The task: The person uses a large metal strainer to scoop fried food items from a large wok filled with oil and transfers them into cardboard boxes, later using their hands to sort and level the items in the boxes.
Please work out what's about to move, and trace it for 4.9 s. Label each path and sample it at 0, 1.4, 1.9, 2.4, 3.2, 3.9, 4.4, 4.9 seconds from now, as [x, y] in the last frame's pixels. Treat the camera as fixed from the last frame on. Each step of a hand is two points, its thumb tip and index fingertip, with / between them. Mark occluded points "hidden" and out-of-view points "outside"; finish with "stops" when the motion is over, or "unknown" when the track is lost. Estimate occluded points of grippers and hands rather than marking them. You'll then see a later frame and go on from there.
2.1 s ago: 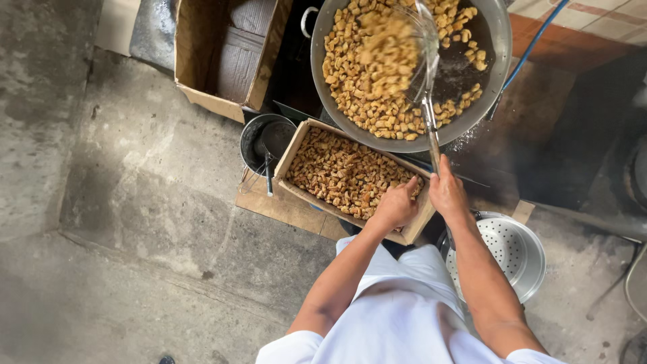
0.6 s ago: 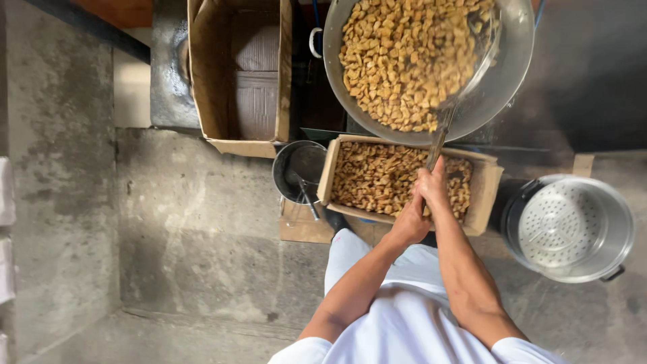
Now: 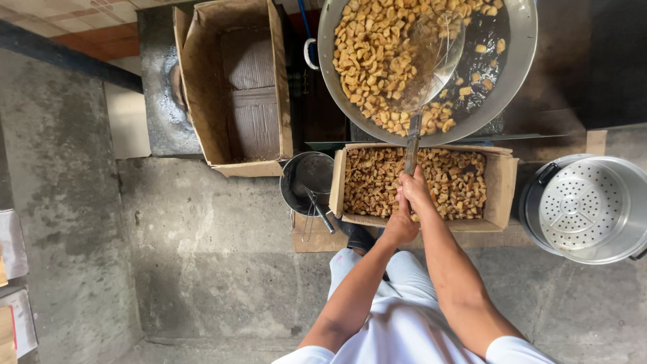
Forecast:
large wire skimmer strainer: [418, 109] [418, 86] [413, 108] [450, 147] [356, 119] [387, 147] [485, 155] [493, 133]
left hand: [417, 222]/[398, 185] [350, 201]/[359, 161] [353, 203]/[357, 174] [352, 230]/[372, 204] [267, 211]/[283, 177] [295, 229]/[312, 195] [403, 196]/[424, 178] [424, 184]/[431, 175]
right hand: [401, 176]/[406, 169] [367, 157]/[388, 143] [364, 165]/[378, 156] [379, 191]/[409, 188] [294, 169]/[317, 158] [327, 187]/[335, 186] [430, 216]/[458, 209] [474, 194]/[491, 183]

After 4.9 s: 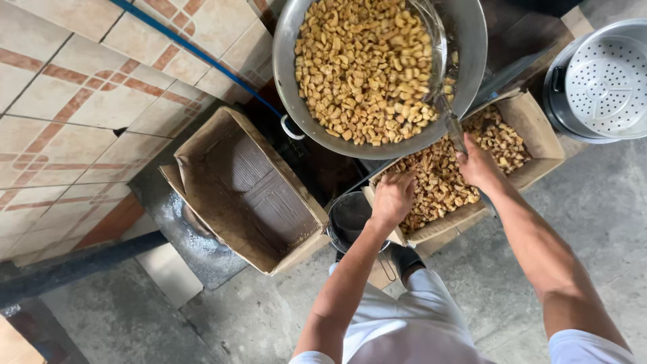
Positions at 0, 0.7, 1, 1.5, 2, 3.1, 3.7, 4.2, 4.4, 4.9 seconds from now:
large wire skimmer strainer: [440, 96] [422, 91] [431, 47] outside [432, 9] [462, 12] [441, 70] [422, 87] [422, 81] outside
left hand: [414, 183]/[414, 171] [397, 159]/[395, 150] [411, 141]/[407, 131] [409, 64]/[397, 47] [428, 81]/[408, 58] [462, 109]/[432, 93] [472, 117]/[446, 95] [463, 135]/[437, 119] [460, 131]/[435, 115] [457, 93]/[433, 77]
right hand: [463, 157]/[472, 137] [454, 145]/[456, 124] [485, 88]/[485, 70] outside [528, 18]/[509, 1] [507, 76]/[509, 43] [465, 130]/[466, 121] [477, 137]/[469, 119] [467, 121]/[458, 108] [522, 4]/outside

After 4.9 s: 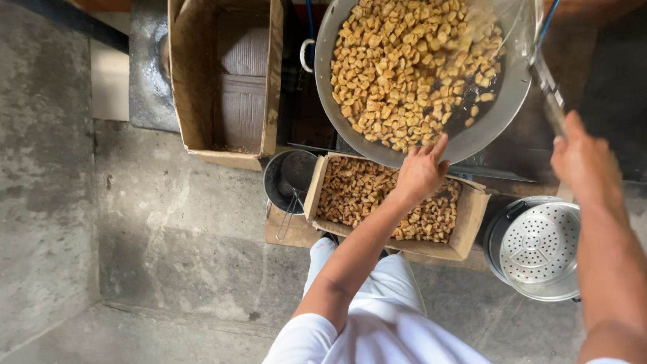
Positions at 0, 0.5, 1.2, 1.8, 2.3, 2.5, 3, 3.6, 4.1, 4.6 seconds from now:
large wire skimmer strainer: [535, 61] [472, 60] [443, 119] [521, 138] [454, 159] [447, 149] [429, 142] [482, 159] [411, 153] [385, 124]
left hand: [447, 162]/[444, 132] [440, 139]/[434, 112] [448, 183]/[447, 151] [453, 253]/[460, 217] [409, 254]/[412, 204] [414, 273]/[400, 210] [412, 252]/[387, 210] [425, 268]/[424, 226] [335, 219]/[344, 186] [307, 207]/[313, 167]
right hand: [557, 141]/[571, 123] [519, 108]/[514, 87] [466, 177]/[470, 159] [483, 218]/[509, 201] [429, 205]/[425, 207] [413, 215]/[435, 201] [404, 202]/[408, 199] [426, 222]/[456, 210] [357, 186]/[384, 180] [325, 170]/[354, 161]

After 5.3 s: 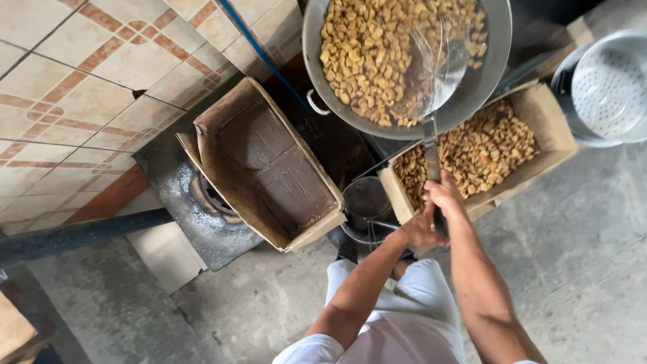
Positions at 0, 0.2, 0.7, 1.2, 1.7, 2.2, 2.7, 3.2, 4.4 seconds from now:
large wire skimmer strainer: [429, 115] [456, 101] outside [488, 14] [493, 42] outside [516, 30] [433, 72] [435, 102]
scoopful of golden fried pieces: hidden hidden hidden hidden hidden hidden hidden [407, 40] [410, 58]
left hand: [445, 242]/[431, 187] [453, 174]/[445, 149] [506, 110]/[505, 88] [511, 98]/[501, 85] [517, 101]/[508, 88] [524, 97]/[516, 84] [532, 114]/[524, 96] [506, 150]/[472, 147] [511, 176]/[492, 183]
right hand: [427, 182]/[436, 169] [465, 170]/[470, 158] [546, 61]/[549, 33] [557, 48]/[544, 29] [559, 80]/[552, 57] [580, 37]/[573, 13] [564, 82]/[559, 59] [462, 114]/[460, 114] [472, 156]/[475, 154]

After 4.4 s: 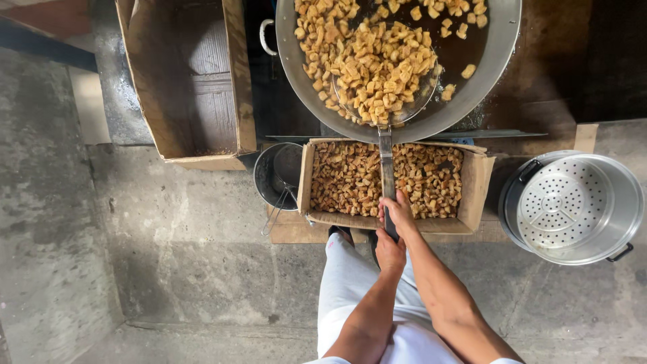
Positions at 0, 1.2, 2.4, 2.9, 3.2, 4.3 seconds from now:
large wire skimmer strainer: [384, 127] [407, 149] [403, 154] stops
scoopful of golden fried pieces: [384, 69] [413, 80] [412, 92] stops
left hand: [404, 234]/[386, 229] [408, 200]/[409, 201] [401, 202]/[397, 206] stops
right hand: [381, 197]/[386, 196] [397, 239]/[407, 240] [386, 240]/[387, 246] stops

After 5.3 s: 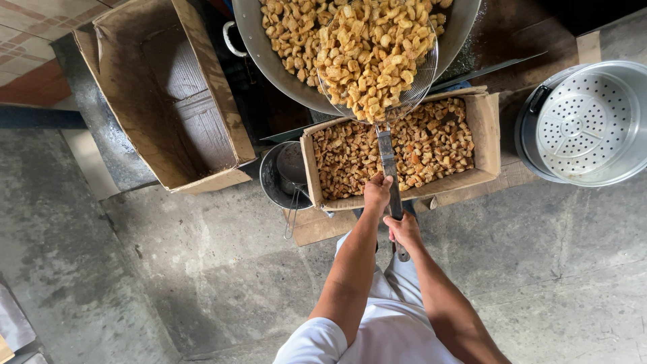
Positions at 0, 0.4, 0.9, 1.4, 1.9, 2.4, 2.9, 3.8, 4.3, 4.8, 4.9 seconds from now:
large wire skimmer strainer: [383, 127] [385, 128] [384, 128] [419, 113] [540, 146] [562, 180] [551, 190] [587, 195] [503, 102] outside outside
scoopful of golden fried pieces: [376, 58] [380, 58] [376, 59] [421, 42] [557, 94] [586, 152] [570, 162] [563, 129] stops
left hand: [392, 176]/[390, 179] [392, 176]/[392, 179] [390, 175]/[390, 174] [410, 174]/[408, 179] [497, 194]/[494, 196] [518, 203]/[510, 205] [510, 201]/[509, 209] [529, 213]/[527, 220] [478, 174]/[471, 178] [372, 109]/[361, 78] [348, 104]/[334, 70]
right hand: [385, 217]/[388, 221] [384, 218]/[388, 222] [383, 217]/[386, 222] [397, 213]/[398, 216] [476, 216]/[472, 223] [498, 214]/[492, 220] [496, 216]/[505, 219] [520, 232]/[516, 233] [464, 214]/[464, 215] [445, 88]/[456, 80] [435, 62]/[445, 51]

